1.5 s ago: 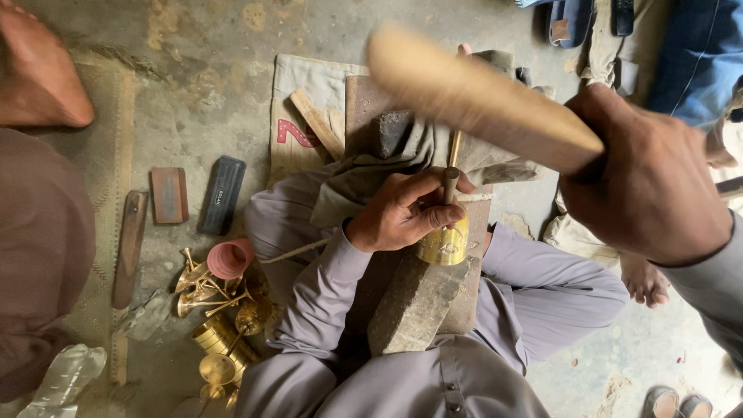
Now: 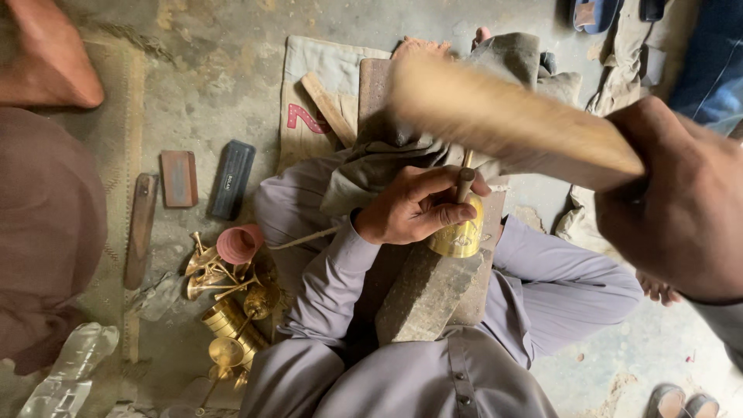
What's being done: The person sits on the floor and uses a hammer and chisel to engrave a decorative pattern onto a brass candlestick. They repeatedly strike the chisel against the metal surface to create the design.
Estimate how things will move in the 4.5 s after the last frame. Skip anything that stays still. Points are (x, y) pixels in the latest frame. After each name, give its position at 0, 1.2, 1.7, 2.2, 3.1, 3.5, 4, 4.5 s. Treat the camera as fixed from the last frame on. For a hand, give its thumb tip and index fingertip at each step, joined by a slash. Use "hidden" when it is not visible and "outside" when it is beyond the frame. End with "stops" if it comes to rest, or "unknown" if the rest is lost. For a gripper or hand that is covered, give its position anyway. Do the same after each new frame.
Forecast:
wooden mallet stick: (528, 128) (482, 313) (482, 313) (482, 313) (482, 313) (482, 305) (562, 283) (665, 216)
small metal chisel: (463, 190) hidden hidden hidden (408, 200) (377, 241) (445, 208) (526, 197)
engraved brass goblet-shaped candlestick: (460, 211) (448, 175) (446, 181) (444, 175) (445, 170) stops
grey stone block: (427, 295) (421, 297) (410, 298) (407, 293) stops
left hand: (470, 218)/(483, 193) (443, 217)/(442, 200) (443, 230)/(438, 201) (442, 230)/(433, 196) (437, 226)/(422, 207) (380, 251)/(375, 237) (462, 222)/(451, 196) (521, 219)/(530, 178)
right hand: (613, 178)/(608, 137) (382, 361)/(463, 272) (391, 358)/(456, 269) (503, 165)/(564, 83) (511, 189)/(539, 104) (461, 280)/(476, 265) (536, 290)/(561, 286) (603, 253)/(635, 238)

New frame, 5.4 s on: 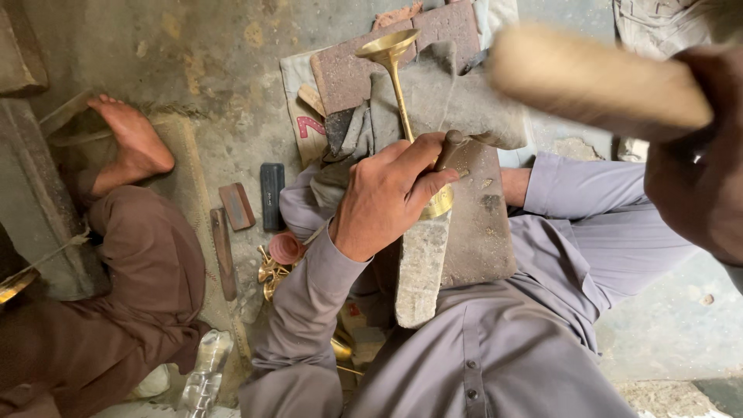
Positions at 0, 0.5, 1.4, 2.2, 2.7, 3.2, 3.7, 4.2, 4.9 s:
wooden mallet stick: (615, 87) (558, 114) (553, 121) (591, 101) (672, 72) (654, 61) (707, 75) (573, 111) (649, 63)
left hand: (454, 175)/(438, 144) (457, 177)/(436, 146) (461, 179)/(440, 148) (460, 187)/(442, 160) (463, 177)/(447, 149) (463, 185)/(440, 163) (462, 181)/(441, 159) (462, 184)/(433, 165) (460, 180)/(439, 158)
right hand: (648, 131)/(646, 84) (635, 125)/(633, 56) (646, 136)/(635, 90) (660, 137)/(634, 90) (621, 140)/(639, 76) (646, 123)/(638, 78) (618, 130)/(626, 79) (651, 116)/(636, 64) (638, 132)/(631, 78)

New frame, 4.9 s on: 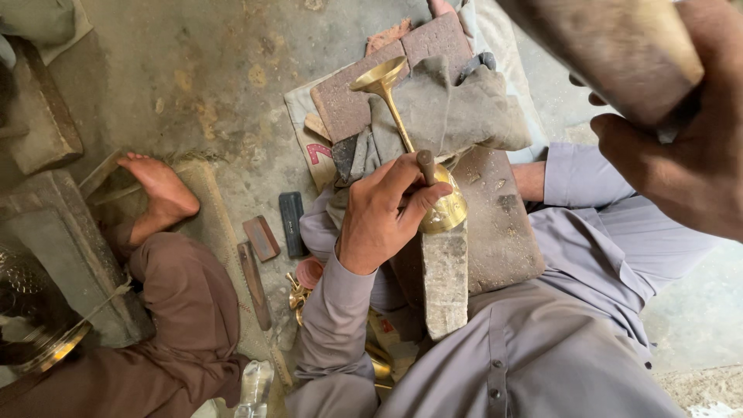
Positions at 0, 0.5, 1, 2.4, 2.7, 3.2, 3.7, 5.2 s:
wooden mallet stick: (615, 56) (547, 59) (639, 56) (537, 71) (516, 76) (596, 60) (495, 74) (718, 216)
small metal chisel: (427, 172) (428, 171) (426, 175) (420, 177) (421, 177) (417, 176) (418, 177) (347, 279)
left hand: (450, 190)/(428, 171) (453, 192)/(425, 172) (449, 193)/(427, 174) (445, 194)/(422, 174) (445, 197)/(420, 178) (442, 194)/(423, 172) (442, 197)/(420, 178) (361, 275)/(353, 273)
right hand: (625, 121)/(605, 69) (608, 112)/(604, 43) (621, 115)/(598, 68) (612, 112)/(583, 44) (615, 116)/(582, 61) (588, 121)/(581, 30) (603, 112)/(561, 41) (679, 231)/(703, 227)

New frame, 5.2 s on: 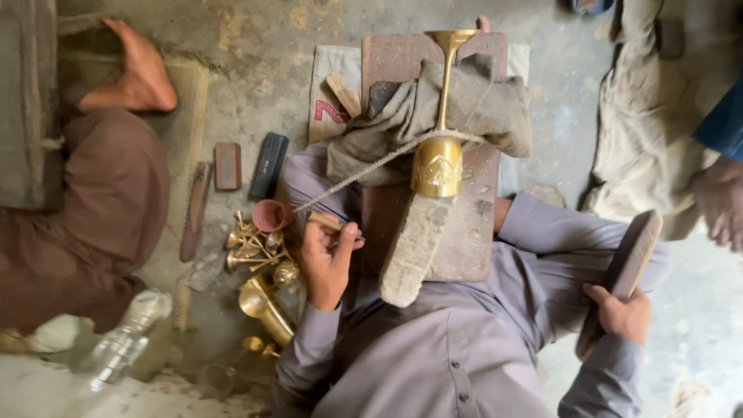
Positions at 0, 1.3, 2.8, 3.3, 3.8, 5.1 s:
wooden mallet stick: (620, 282) (646, 223) outside (494, 39) (476, 33) (499, 60)
small metal chisel: (333, 225) (368, 161) (400, 126) (386, 136) (392, 136) (391, 133)
left hand: (351, 225)/(341, 222) (389, 165)/(373, 151) (418, 142)/(400, 129) (408, 142)/(397, 144) (411, 143)/(400, 138) (409, 135)/(392, 140)
right hand: (593, 286)/(606, 289) (614, 240)/(648, 232) (564, 26)/outside (573, 26)/outside (562, 23)/outside (587, 40)/(580, 8)

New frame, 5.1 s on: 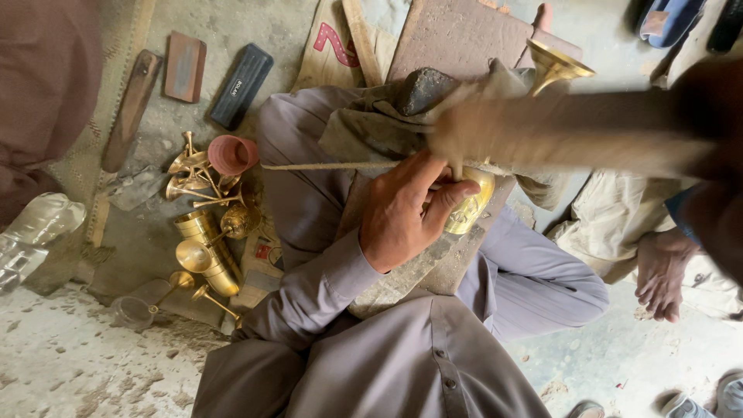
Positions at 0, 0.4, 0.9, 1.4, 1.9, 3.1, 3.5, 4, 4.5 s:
wooden mallet stick: (580, 134) (682, 69) (690, 107) (613, 132) (610, 164) (624, 173) (612, 158) (620, 164) hidden
small metal chisel: (456, 171) (476, 165) (491, 177) (470, 172) (491, 174) (492, 176) (480, 171) (495, 175) (494, 181)
left hand: (479, 187)/(451, 176) (484, 190)/(474, 158) (484, 200)/(486, 166) (486, 198)/(478, 156) (488, 202)/(488, 168) (491, 200)/(490, 167) (491, 193)/(479, 164) (495, 195)/(495, 165) (494, 200)/(496, 166)
right hand: (679, 174)/(692, 139) (680, 185)/(691, 151) (672, 189)/(685, 159) (663, 195)/(680, 171) (668, 192)/(688, 170) (660, 191)/(685, 174) (657, 195)/(684, 181) (654, 197)/(683, 184) unknown

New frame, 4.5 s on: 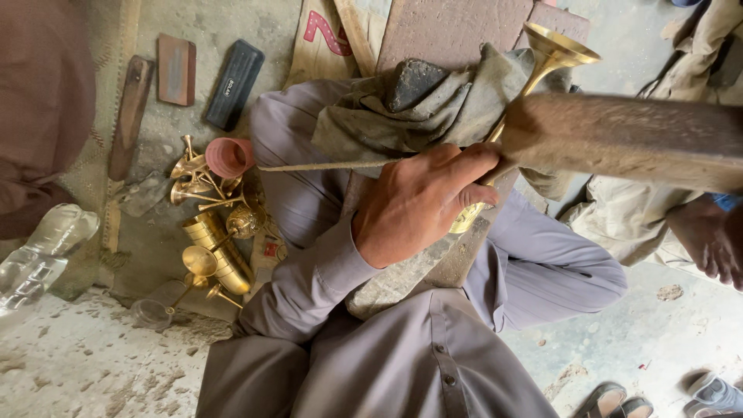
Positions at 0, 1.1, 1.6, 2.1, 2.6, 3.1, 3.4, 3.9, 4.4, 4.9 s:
wooden mallet stick: hidden (589, 318) (671, 307) (701, 276) (696, 289) (668, 259) (658, 254) (639, 246) (615, 244) (610, 247)
small metal chisel: (492, 173) (361, 186) (510, 183) (509, 203) (505, 205) (503, 202) (502, 201) (503, 206) (504, 208) (494, 208)
left hand: (494, 193)/(493, 157) (388, 205)/(371, 180) (501, 216)/(510, 179) (493, 224)/(523, 192) (485, 221)/(526, 189) (487, 218)/(532, 188) (486, 219)/(527, 189) (486, 221)/(531, 191) (488, 222)/(537, 190) (486, 221)/(527, 194)

